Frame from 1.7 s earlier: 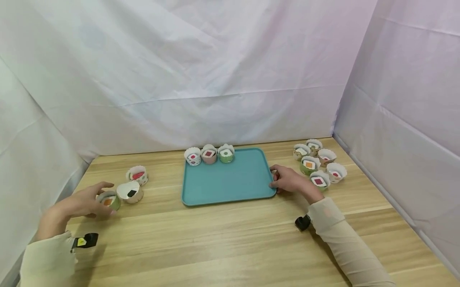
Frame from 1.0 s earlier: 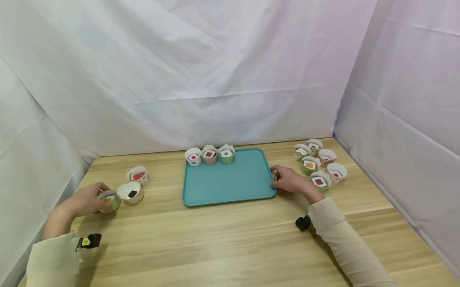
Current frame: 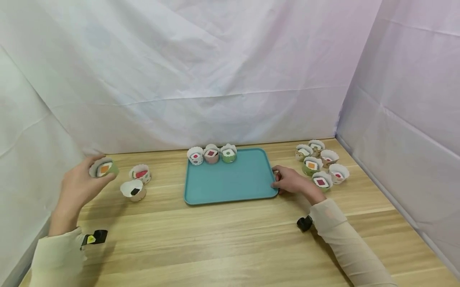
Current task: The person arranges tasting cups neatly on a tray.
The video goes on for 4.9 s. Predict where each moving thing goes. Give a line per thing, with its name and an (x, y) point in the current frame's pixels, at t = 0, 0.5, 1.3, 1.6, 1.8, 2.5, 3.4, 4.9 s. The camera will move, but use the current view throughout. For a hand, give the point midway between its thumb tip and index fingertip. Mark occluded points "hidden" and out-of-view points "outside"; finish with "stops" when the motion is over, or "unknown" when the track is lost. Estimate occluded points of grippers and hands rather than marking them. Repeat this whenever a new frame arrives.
green paper cup with orange-centered sushi: (104, 169) (113, 166) (134, 165) (144, 166) (154, 168) (186, 174) (211, 168) (244, 164)
left hand: (106, 164) (115, 159) (136, 162) (145, 164) (156, 167) (188, 173) (214, 167) (247, 163)

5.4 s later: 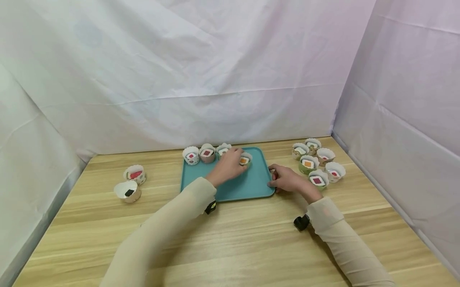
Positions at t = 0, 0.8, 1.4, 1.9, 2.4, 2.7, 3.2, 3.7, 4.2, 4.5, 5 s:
left hand: (247, 159) (241, 152) (239, 148) (231, 150) (209, 156) (189, 162) (160, 167) (136, 173) (128, 174) (124, 184) (127, 189)

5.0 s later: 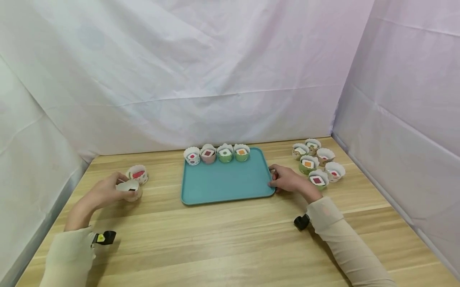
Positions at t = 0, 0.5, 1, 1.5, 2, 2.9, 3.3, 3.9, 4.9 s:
cream paper cup with black-and-white rice ball: (129, 190) (131, 189) (128, 187) (138, 180) (153, 177) (172, 171) (181, 168) (188, 168) (192, 169)
left hand: (129, 189) (131, 191) (130, 188) (142, 179) (155, 176) (173, 170) (183, 167) (190, 165) (192, 167)

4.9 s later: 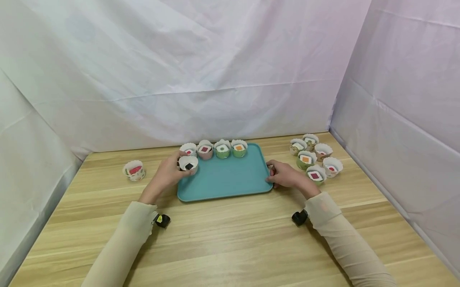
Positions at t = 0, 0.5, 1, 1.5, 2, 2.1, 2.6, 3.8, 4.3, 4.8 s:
patterned paper cup with red-topped sushi: (134, 171) (134, 171) (134, 171) (134, 171) (134, 171) (134, 171) (134, 170) (139, 167) (148, 161) (161, 155)
left hand: (189, 163) (187, 163) (179, 161) (150, 149) (130, 162) (131, 165) (134, 168) (140, 165) (150, 158) (164, 154)

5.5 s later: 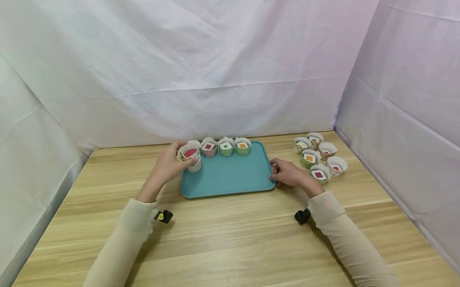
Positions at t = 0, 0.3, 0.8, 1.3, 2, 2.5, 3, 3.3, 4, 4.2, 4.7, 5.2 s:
patterned paper cup with red-topped sushi: (189, 154) (198, 153) (206, 153) (208, 155) (211, 158) stops
left hand: (191, 152) (199, 151) (209, 151) (211, 154) (210, 156) (211, 160) (210, 157) (209, 153) (180, 158) (182, 165) (184, 172) (185, 173)
right hand: (269, 171) (269, 170) (269, 171) (270, 170) (270, 170) (270, 170) (269, 170) (269, 170) (269, 169) (270, 167) (276, 156) (283, 148)

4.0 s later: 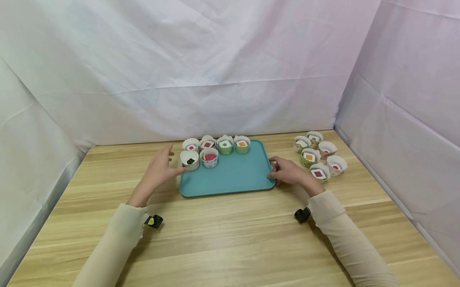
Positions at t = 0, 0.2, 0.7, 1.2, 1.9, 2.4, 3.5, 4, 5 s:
left hand: (179, 156) (181, 163) (183, 170) stops
right hand: (269, 168) (270, 166) (276, 155) (283, 147) (316, 143) (336, 146) (337, 163) (335, 165) (339, 163)

